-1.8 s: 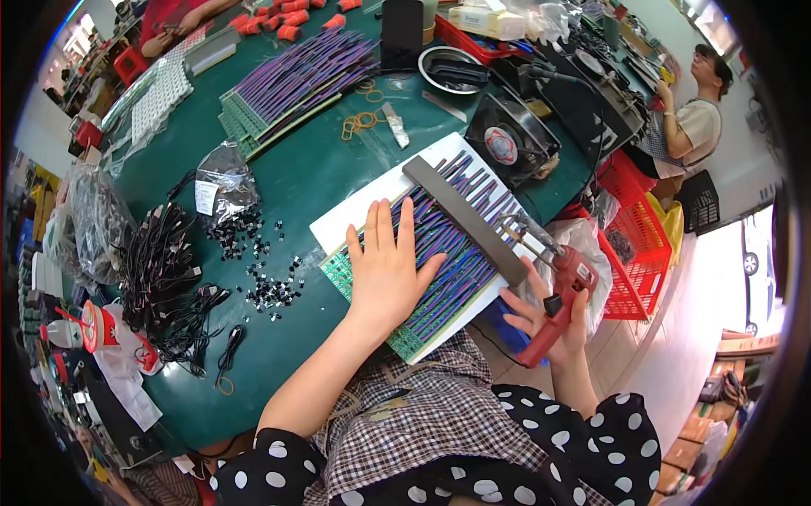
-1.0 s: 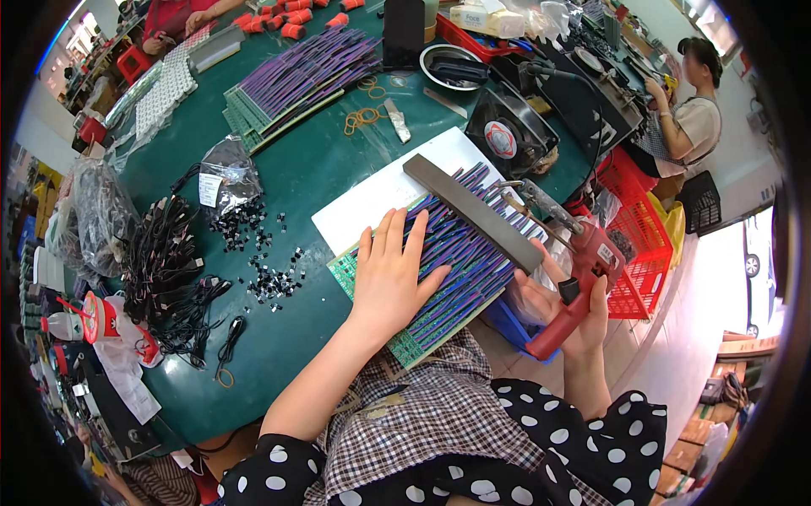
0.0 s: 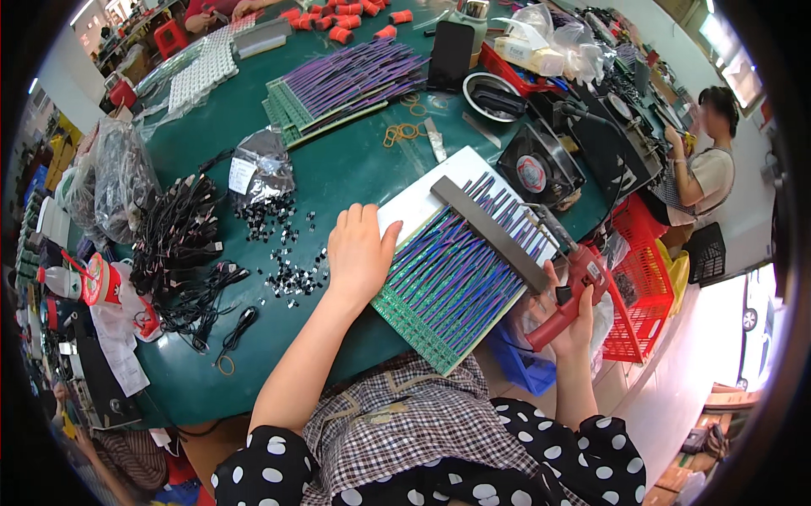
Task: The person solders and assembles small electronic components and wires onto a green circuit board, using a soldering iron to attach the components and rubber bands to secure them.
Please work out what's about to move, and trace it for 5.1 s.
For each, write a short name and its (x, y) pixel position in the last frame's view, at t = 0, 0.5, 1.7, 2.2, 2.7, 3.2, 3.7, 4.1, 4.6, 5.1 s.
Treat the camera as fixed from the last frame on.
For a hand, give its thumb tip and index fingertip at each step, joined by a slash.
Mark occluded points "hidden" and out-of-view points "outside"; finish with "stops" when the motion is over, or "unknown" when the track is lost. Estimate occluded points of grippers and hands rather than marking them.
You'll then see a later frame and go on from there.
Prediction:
red soldering gun: (579, 273) (612, 284) (536, 305) (526, 303) (522, 337) (527, 354) (522, 349) (524, 348) (521, 349) (529, 353)
small black three-pin component: hidden hidden (340, 320) (358, 296) (360, 284) stops
left hand: (392, 225)/(374, 217) (344, 225)/(327, 207) (343, 328)/(345, 321) (356, 302)/(361, 296) (365, 298)/(358, 282) stops
right hand: (592, 287)/(566, 261) (616, 311)/(597, 290) (526, 345)/(511, 311) (518, 341)/(505, 313) (492, 377)/(486, 350) (497, 390)/(495, 365) (494, 386)/(492, 360) (496, 388)/(495, 360) (494, 386)/(494, 349) (500, 392)/(499, 354)

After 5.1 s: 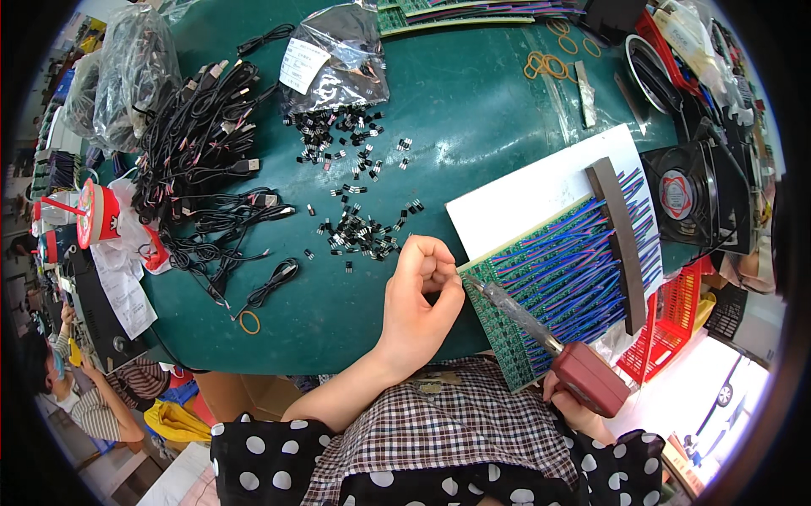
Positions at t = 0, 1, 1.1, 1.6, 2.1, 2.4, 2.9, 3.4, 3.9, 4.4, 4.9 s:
red soldering gun: (580, 369) (594, 360) (594, 360) (594, 357) (590, 362) (587, 363) (583, 365) (583, 365) (586, 364) (574, 366) (570, 370)
small black three-pin component: hidden hidden hidden (460, 305) (460, 291) stops
left hand: (452, 278)/(446, 262) (346, 267)/(337, 266) (345, 270)/(337, 269) (445, 305)/(440, 286) (448, 290)/(436, 269) (455, 286)/(448, 267) (461, 293)/(444, 255) (459, 293)/(449, 254) (456, 289)/(455, 272) stops
right hand: (538, 397)/(553, 359) (559, 394)/(560, 359) (559, 394)/(558, 360) (559, 393)/(564, 356) (557, 394)/(560, 359) (555, 395)/(555, 359) (551, 396)/(548, 362) (545, 394)/(547, 361) (554, 398)/(553, 357) (533, 393)/(541, 367) (534, 395)/(549, 350)

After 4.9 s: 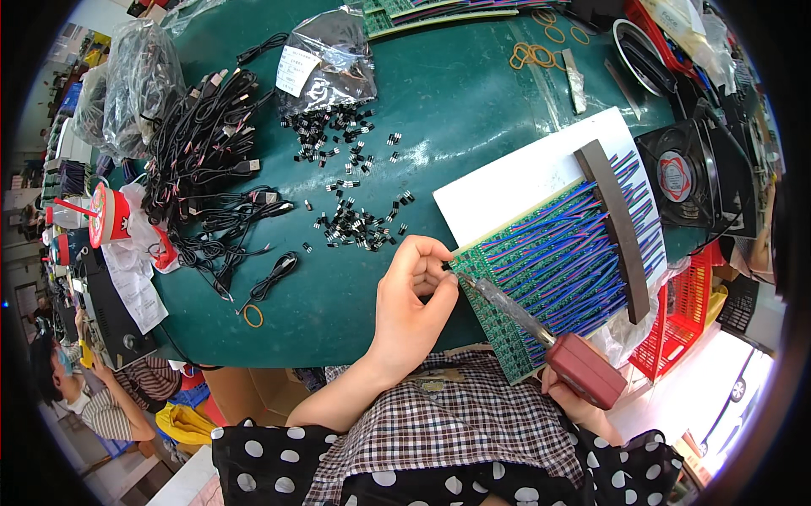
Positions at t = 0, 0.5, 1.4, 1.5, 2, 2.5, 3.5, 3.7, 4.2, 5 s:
red soldering gun: (575, 363) (575, 361) (598, 355) (598, 356) (594, 359) (579, 364) (592, 367) (595, 362) (585, 369) (598, 362)
coiled black USB cable: (275, 275) (275, 275) (275, 275) (275, 275) (275, 275) (275, 275) (275, 275) (275, 275) (244, 295) (272, 280)
small black three-pin component: hidden hidden (373, 246) (371, 247) (458, 290) stops
small black three-pin component: hidden hidden hidden hidden hidden hidden hidden hidden (307, 245) (397, 297)
right hand: (539, 390)/(553, 343) (537, 389)/(548, 352) (562, 387)/(566, 352) (562, 388)/(566, 352) (557, 390)/(560, 351) (539, 390)/(547, 365) (553, 400)/(553, 367) (562, 392)/(560, 363) (550, 389)/(556, 375) (565, 391)/(569, 359)

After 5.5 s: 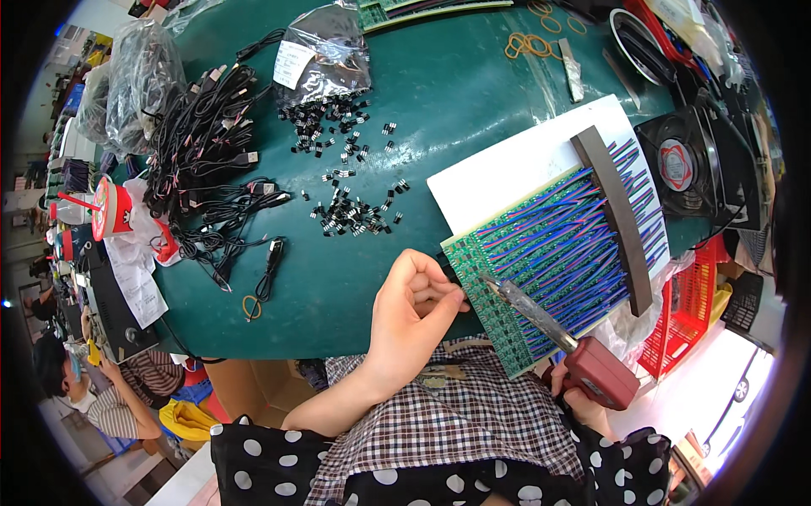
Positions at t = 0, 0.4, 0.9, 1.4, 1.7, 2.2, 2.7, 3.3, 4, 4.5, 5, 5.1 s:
small black three-pin component: (460, 290) (460, 286) (460, 286) (406, 277) (452, 298) (461, 288) stops
left hand: (459, 293)/(447, 282) (460, 288)/(444, 279) (460, 287)/(442, 281) (404, 273)/(398, 267) (442, 299)/(448, 287) (459, 290)/(446, 284) (457, 291)/(447, 287) (456, 289)/(444, 290) (458, 287)/(443, 288) (456, 287)/(442, 288) (455, 288)/(441, 279) (408, 273)/(397, 257)
right hand: (551, 391)/(558, 364) (544, 393)/(551, 370) (545, 401)/(558, 359) (564, 395)/(563, 366) (565, 398)/(559, 363) (545, 396)/(551, 377) (542, 398)/(550, 376) (546, 396)/(555, 365) (546, 403)/(560, 358) (551, 395)/(555, 375) (569, 395)/(573, 350) (569, 394)/(573, 351)

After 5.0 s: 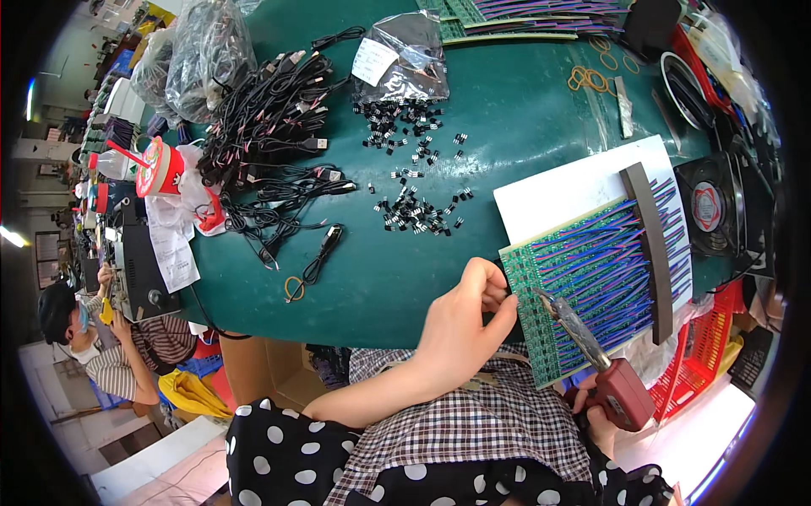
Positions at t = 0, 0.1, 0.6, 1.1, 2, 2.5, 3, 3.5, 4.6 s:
red soldering gun: (617, 385) (618, 384) (615, 390) (605, 396) (594, 397) (603, 398) (604, 401) (598, 400) (596, 400)
small black three-pin component: hidden hidden (428, 261) (509, 301) stops
small black three-pin component: hidden hidden hidden hidden hidden hidden (407, 222) (419, 256) (512, 312)
left hand: (499, 295)/(489, 285) (459, 275)/(451, 258) (416, 260)/(418, 258) (503, 308)/(493, 287) (504, 303)/(492, 295) (504, 303)/(493, 294) (399, 228)/(392, 222) (408, 250)/(406, 250) (506, 315)/(495, 297)
right hand: (584, 414)/(592, 374) (584, 414)/(593, 374) (578, 414)/(583, 384) (564, 424)/(573, 399) (560, 424)/(577, 380) (570, 423)/(575, 398) (562, 424)/(571, 410) (566, 423)/(575, 401) (558, 422)/(579, 384)

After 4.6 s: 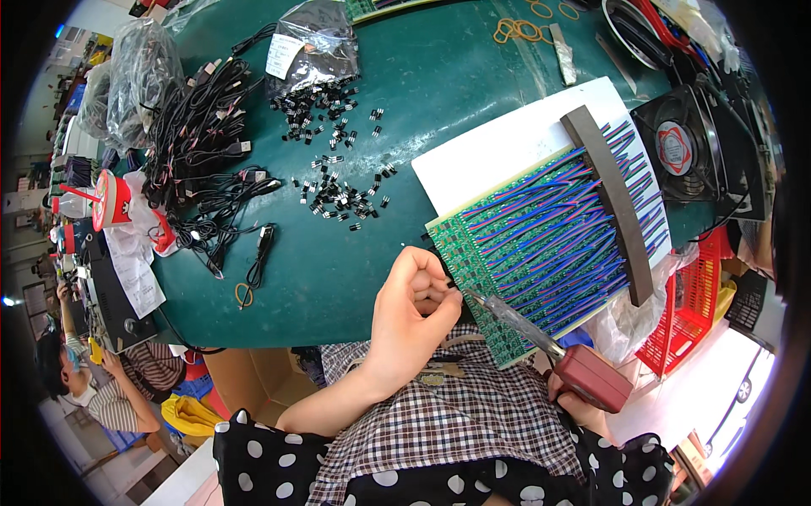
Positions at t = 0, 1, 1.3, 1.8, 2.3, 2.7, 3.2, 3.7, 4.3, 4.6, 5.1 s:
red soldering gun: (582, 369) (584, 370) (591, 370) (599, 364) (597, 367) (597, 366) (593, 370) (584, 372) stops
small black three-pin component: hidden hidden hidden (353, 223) (346, 230) (458, 313) (461, 299) stops
left hand: (457, 295)/(440, 277) (374, 245)/(356, 228) (348, 231)/(338, 220) (354, 238)/(344, 219) (338, 242)/(337, 230) (445, 312)/(432, 290) (460, 301)/(438, 287) (461, 301)/(440, 290) (460, 300)/(439, 290) (460, 302)/(439, 292) (342, 260)/(328, 241)
right hand: (544, 396)/(560, 355) (547, 395)/(557, 367) (548, 400)/(560, 365) (561, 394)/(566, 364) (563, 398)/(568, 363) (563, 397)/(561, 364) (554, 398)/(561, 369) (548, 404)/(557, 370) (549, 411)/(561, 362) (549, 404)/(561, 378) (549, 401)/(560, 369)

